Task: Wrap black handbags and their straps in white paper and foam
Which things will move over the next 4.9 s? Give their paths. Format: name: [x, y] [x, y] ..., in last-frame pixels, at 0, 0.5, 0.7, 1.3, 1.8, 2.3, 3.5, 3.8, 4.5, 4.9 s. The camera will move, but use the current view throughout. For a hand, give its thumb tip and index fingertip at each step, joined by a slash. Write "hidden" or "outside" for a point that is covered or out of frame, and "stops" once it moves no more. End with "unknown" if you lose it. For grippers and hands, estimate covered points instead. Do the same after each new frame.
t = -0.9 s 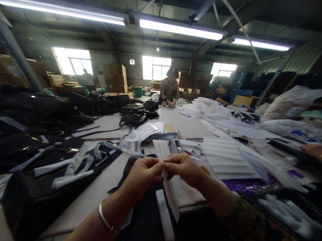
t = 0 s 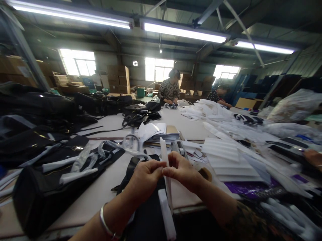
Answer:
white foam sheet: [167, 181] [162, 182] [161, 190] [178, 205] [177, 199] [163, 234] [146, 209] [145, 211] [146, 211] [149, 207]
coiled strap with foam sleeve: hidden [101, 235] [101, 235] [116, 215] [116, 211] [112, 212] [116, 215] [115, 217] [114, 216] [114, 214]
right hand: [160, 171]/[165, 164] [182, 166]/[180, 164] [176, 184]/[174, 178] [189, 202]/[191, 202] [184, 203]/[187, 201] [174, 222]/[173, 223] outside outside outside outside

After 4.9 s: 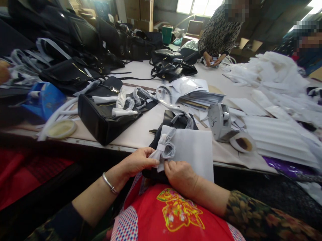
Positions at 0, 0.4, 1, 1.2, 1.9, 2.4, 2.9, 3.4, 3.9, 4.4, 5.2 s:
white foam sheet: [188, 151] [186, 152] [184, 151] [185, 151] [183, 158] [189, 159] [198, 154] [215, 164] [221, 163] [206, 151] [193, 155]
left hand: [159, 164]/[159, 159] [158, 164]/[156, 159] [155, 158]/[156, 158] [155, 163]/[159, 161] [146, 167]/[146, 169] [165, 130]/[161, 132] [165, 128]/[167, 125] [195, 137]/[197, 127] [202, 143]/[200, 129] [196, 180]/[197, 178] unknown
right hand: [167, 170]/[167, 169] [163, 176]/[163, 174] [160, 177]/[155, 170] [160, 171]/[156, 169] [192, 161]/[187, 154] [199, 158]/[199, 155] [200, 160]/[198, 149] [196, 156]/[199, 146] [232, 212]/[227, 207] [232, 212]/[229, 198] [212, 194]/[212, 194]

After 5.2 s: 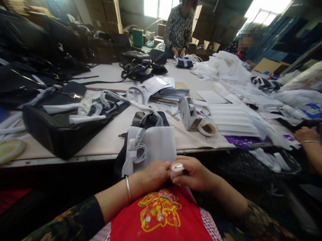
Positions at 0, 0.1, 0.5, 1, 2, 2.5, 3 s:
long white-wrapped bag strap: [142, 106] [142, 106] [142, 106] [142, 106] [161, 96] [201, 52] [171, 83]
right hand: [173, 179]/[175, 179] [173, 164]/[176, 165] [176, 153]/[174, 154] [175, 126]/[173, 127] [186, 68]/[162, 82] outside [189, 40]/[177, 20]

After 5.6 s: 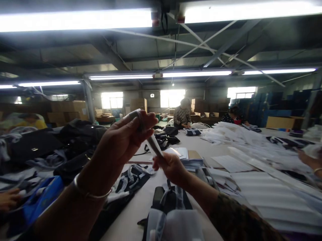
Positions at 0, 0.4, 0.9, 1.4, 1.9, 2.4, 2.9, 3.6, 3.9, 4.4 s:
long white-wrapped bag strap: [151, 139] [161, 172] [169, 190] [154, 155] [175, 194] [176, 175] [176, 177] [172, 177] [170, 173] [171, 168]
left hand: [143, 119]/[146, 115] [151, 165]/[160, 158] [170, 196]/[168, 215] [146, 134]/[151, 139] [176, 202]/[168, 217] [169, 175]/[162, 181] [172, 185]/[164, 192] [172, 171]/[165, 186] [170, 164]/[167, 180] [174, 158]/[167, 175]
right hand: [155, 158]/[156, 167] [178, 186]/[178, 201] [176, 174]/[178, 179] [167, 188]/[165, 200] [179, 187]/[178, 183] [182, 168]/[174, 173] [176, 194]/[164, 161] [170, 186]/[167, 173] [169, 184]/[168, 177] [167, 174]/[169, 174]

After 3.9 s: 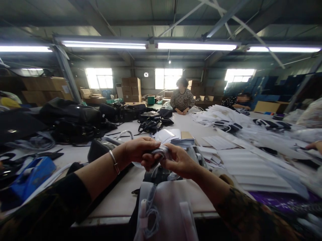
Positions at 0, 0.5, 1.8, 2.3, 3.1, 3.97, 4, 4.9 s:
long white-wrapped bag strap: [161, 152] [162, 147] [175, 137] [177, 127] [174, 133] [171, 129] [172, 129] [183, 124]
left hand: [161, 143]/[157, 159] [165, 137]/[157, 154] [171, 128]/[178, 128] [176, 133]/[169, 136] [177, 127]/[179, 125] [167, 134]/[165, 136] [166, 134]/[165, 135] [176, 123]/[177, 121]
right hand: [159, 162]/[159, 155] [157, 153]/[160, 153] [171, 138]/[176, 141] [171, 137]/[174, 143] [177, 129]/[182, 134] [174, 126]/[175, 130] [173, 127]/[174, 129] [180, 118]/[185, 125]

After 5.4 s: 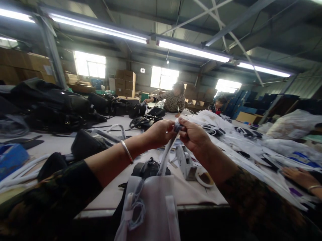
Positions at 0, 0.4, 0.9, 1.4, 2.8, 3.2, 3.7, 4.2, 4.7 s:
long white-wrapped bag strap: [177, 127] [177, 127] [171, 141] [165, 142] [158, 190] [159, 188] [162, 190] stops
left hand: [176, 135]/[178, 130] [177, 129]/[179, 122] [174, 141]/[181, 135] [168, 135]/[161, 145] [153, 204]/[153, 223] [160, 199]/[157, 209] [162, 213]/[163, 220] [165, 194]/[167, 203] [155, 189]/[159, 198]
right hand: [179, 118]/[183, 123] [178, 120]/[180, 123] [176, 130]/[177, 141] [169, 137]/[168, 146] [157, 213]/[157, 219] [157, 213]/[151, 212] [163, 196]/[165, 207] [161, 210]/[161, 208] [173, 189]/[171, 191]

